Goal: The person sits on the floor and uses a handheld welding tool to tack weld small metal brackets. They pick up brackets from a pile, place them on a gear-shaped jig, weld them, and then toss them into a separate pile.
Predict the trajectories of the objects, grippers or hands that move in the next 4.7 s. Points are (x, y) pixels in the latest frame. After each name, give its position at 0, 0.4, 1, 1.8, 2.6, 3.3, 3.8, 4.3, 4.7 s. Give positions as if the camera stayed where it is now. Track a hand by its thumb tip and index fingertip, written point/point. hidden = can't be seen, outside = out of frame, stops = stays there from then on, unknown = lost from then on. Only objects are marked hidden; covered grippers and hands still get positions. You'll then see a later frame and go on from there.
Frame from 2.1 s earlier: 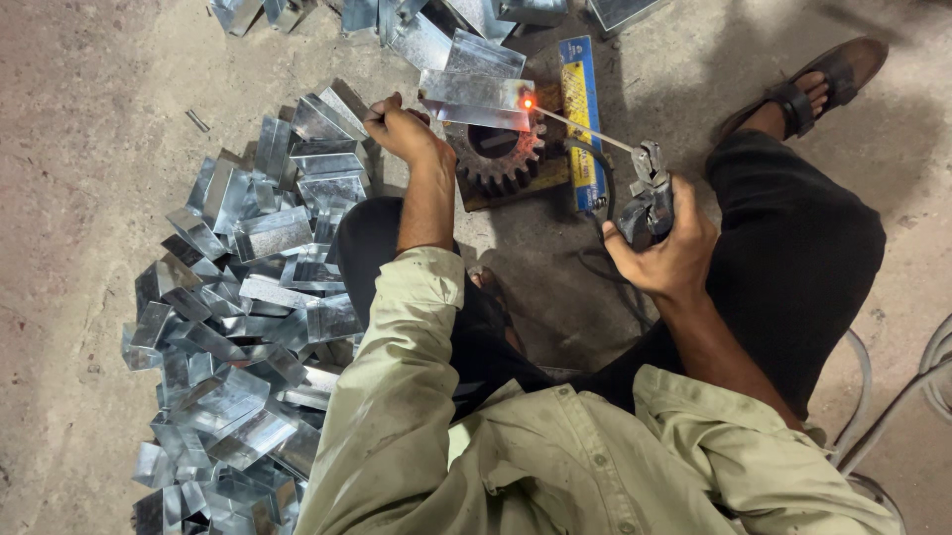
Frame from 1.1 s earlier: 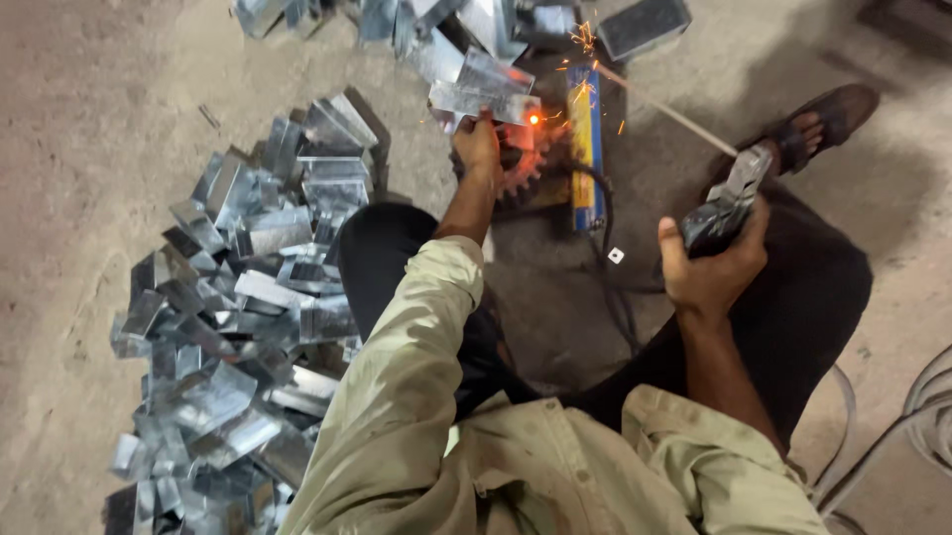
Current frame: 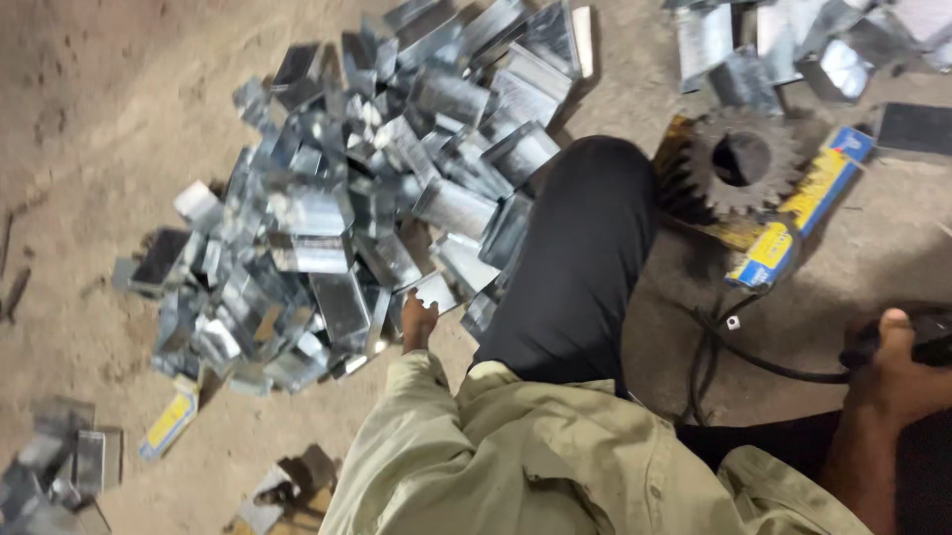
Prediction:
welding electrode holder with rod: (900, 339) (909, 320) outside outside outside (942, 331) outside outside (924, 352)
galvanized metal bracket: (454, 210) (454, 210) (501, 86) (777, 119) (803, 131) (803, 131) (806, 131) (798, 136) (791, 135)
left hand: (439, 293)/(416, 278) (452, 226)/(429, 232) (490, 134)/(475, 101) (755, 133)/(825, 80) (746, 67)/(761, 41) (751, 75)/(771, 59) (747, 107)/(769, 87) (758, 156)/(781, 121) (742, 158)/(769, 122)
right hand: (886, 321)/(910, 321) (866, 316)/outside outside (876, 319)/outside (878, 327)/outside (867, 325)/outside (886, 335)/outside (890, 343)/outside (860, 338)/outside

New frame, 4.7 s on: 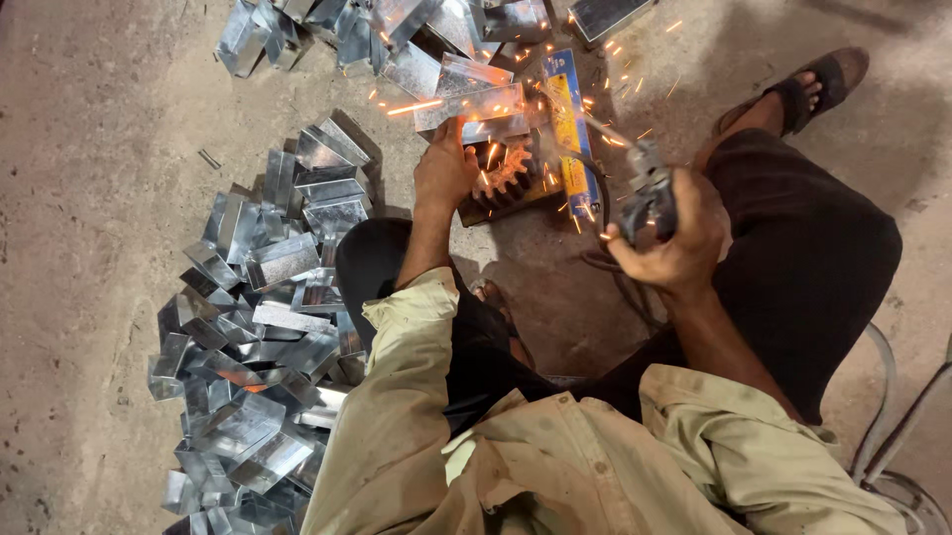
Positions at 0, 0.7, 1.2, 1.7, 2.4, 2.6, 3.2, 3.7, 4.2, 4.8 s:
welding electrode holder with rod: (649, 201) (631, 201) (641, 197) (643, 197) (667, 185) (671, 190) (689, 193) (705, 179) (733, 135) (794, 267)
galvanized metal bracket: (473, 116) (475, 112) (475, 112) (475, 112) (475, 112) (475, 112) (477, 105) (485, 60) (502, 31) (470, 45)
left hand: (468, 151)/(459, 116) (431, 114)/(417, 89) (415, 112)/(400, 90) (417, 111)/(401, 90) (405, 104)/(391, 94) (401, 117)/(410, 121) (457, 119)/(455, 118) (443, 69)/(441, 49) (463, 65)/(465, 41) (471, 75)/(468, 77)
right hand: (613, 223)/(666, 169) (601, 226)/(643, 182) (607, 225)/(657, 168) (610, 226)/(654, 169) (622, 212)/(673, 164) (624, 212)/(683, 163) (643, 213)/(708, 158) (655, 202)/(726, 153) (678, 149)/(758, 120) (797, 254)/(757, 258)

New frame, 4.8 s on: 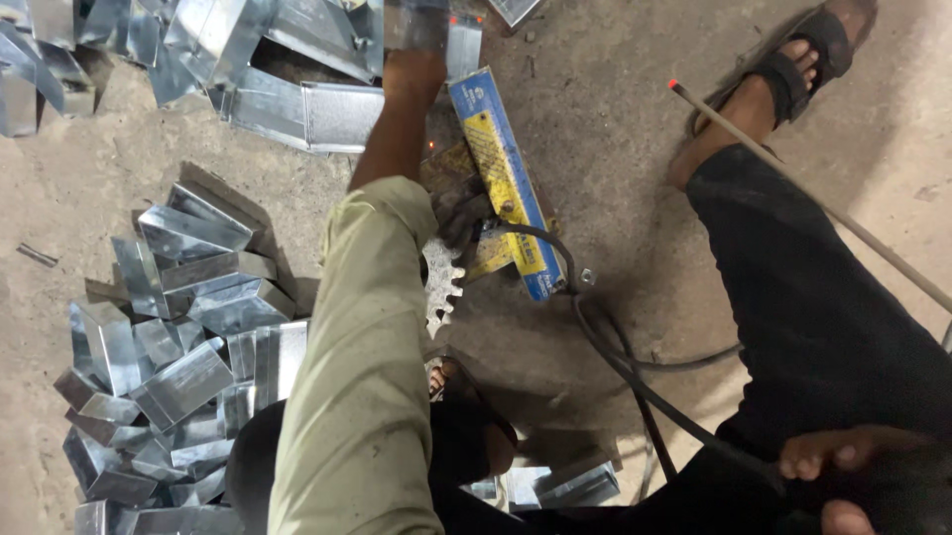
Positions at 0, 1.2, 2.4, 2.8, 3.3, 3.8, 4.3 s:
welding electrode holder with rod: (892, 483) outside outside outside outside outside outside
galvanized metal bracket: (424, 27) (436, 286) outside outside outside (421, 301) (420, 354)
left hand: (432, 65)/(428, 65) (455, 299)/(461, 284) outside outside (376, 530)/(353, 505) (375, 303)/(369, 268) (454, 344)/(441, 318)
right hand: (898, 463)/(838, 445) outside outside outside outside outside outside

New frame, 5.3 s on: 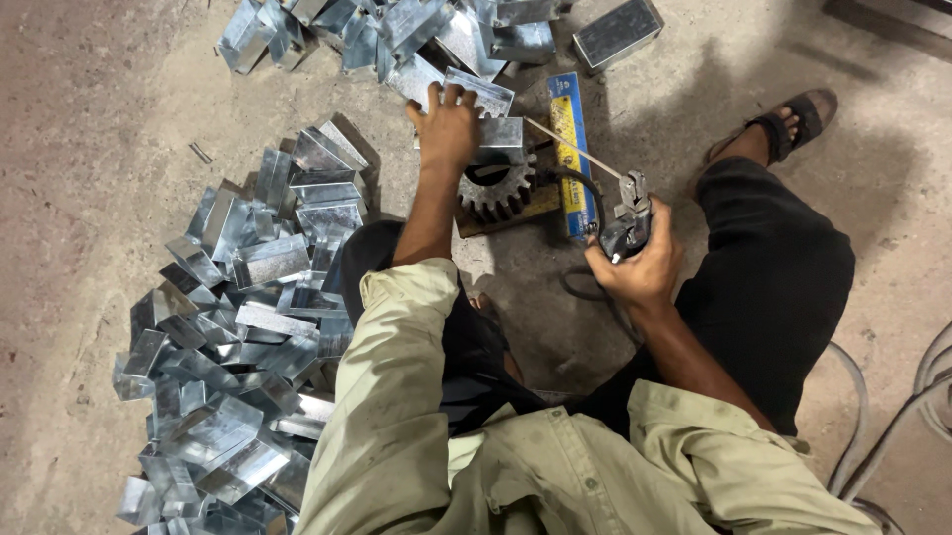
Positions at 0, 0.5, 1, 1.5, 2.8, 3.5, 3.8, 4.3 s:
welding electrode holder with rod: (628, 220) (631, 215) (630, 198) (614, 209) (624, 201) (653, 208) (656, 211) (658, 215)
galvanized metal bracket: (476, 141) (458, 140) (385, 137) (450, 139) hidden (469, 132) (471, 156) (488, 178)
left hand: (478, 110)/(473, 94) (441, 172)/(426, 147) outside (390, 144)/(384, 130) (385, 139)/(395, 133) (466, 160)/(460, 148) (481, 162)/(469, 149) (462, 151)/(468, 151)
right hand: (591, 236)/(634, 195) (591, 233)/(629, 195) (592, 221)/(632, 185) (576, 224)/(620, 183) (588, 222)/(624, 181) (612, 222)/(660, 192) (617, 223)/(663, 192) (619, 229)/(663, 195)

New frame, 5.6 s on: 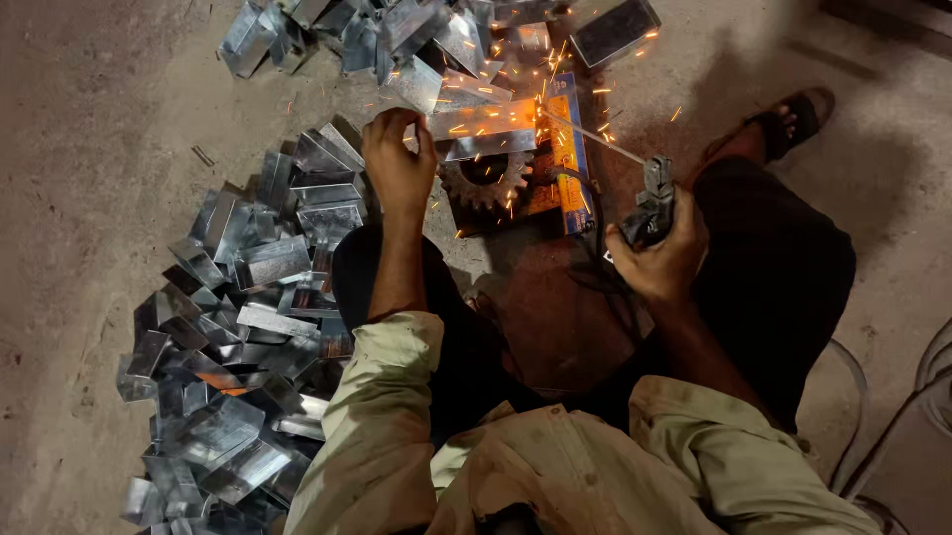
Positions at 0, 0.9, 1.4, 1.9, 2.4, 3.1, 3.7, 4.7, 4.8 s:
galvanized metal bracket: (482, 129) (482, 129) (480, 129) (481, 113) (492, 136) (475, 143) (481, 150) stops
left hand: (420, 123)/(416, 116) (422, 122)/(418, 116) (465, 130)/(478, 151) (491, 117)/(489, 106) (498, 130)/(496, 127) (483, 161)/(482, 111) (397, 120)/(380, 100) (411, 118)/(391, 95) (410, 116)/(390, 94)
right hand: (614, 228)/(652, 193) (609, 223)/(645, 184) (625, 217)/(672, 185) unknown

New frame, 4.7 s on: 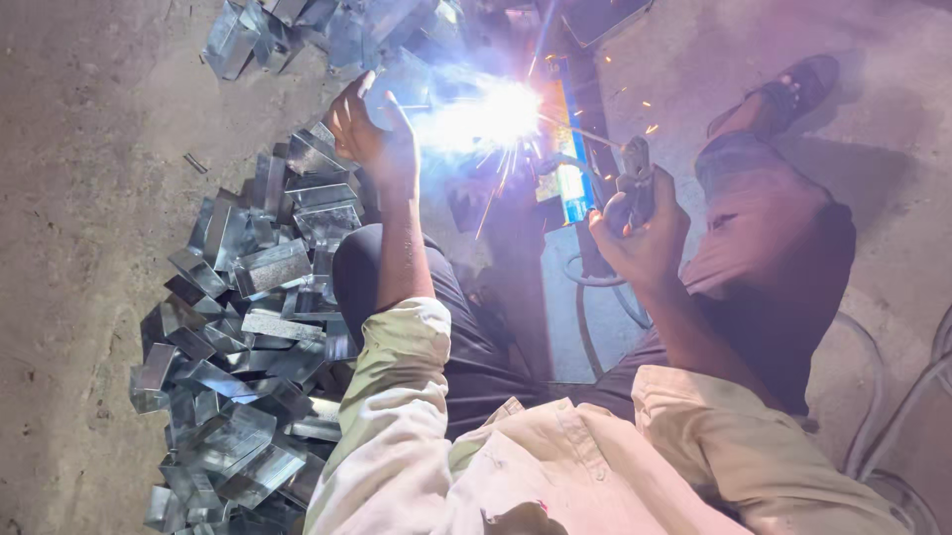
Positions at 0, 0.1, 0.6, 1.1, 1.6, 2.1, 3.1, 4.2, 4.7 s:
welding electrode holder with rod: (632, 189) (636, 186) (665, 184) (672, 201) (668, 178) (645, 181) (662, 179) (620, 189) (619, 189)
galvanized metal bracket: hidden hidden hidden hidden hidden (392, 314) (277, 142) (462, 121) (463, 123)
left hand: (390, 97)/(368, 74) (389, 95)/(366, 72) (492, 162)/(461, 88) outside (367, 437)/(340, 445) (385, 309)/(366, 294) (306, 149)/(234, 151) (462, 129)/(448, 68) (363, 118)/(363, 111)
right hand: (598, 213)/(632, 169) (603, 207)/(632, 177) (622, 202)/(670, 167) (633, 215)/(676, 188) (646, 177)/(656, 160) (620, 199)/(651, 157) (624, 196)/(661, 172) (586, 204)/(620, 171) (583, 208)/(621, 170)

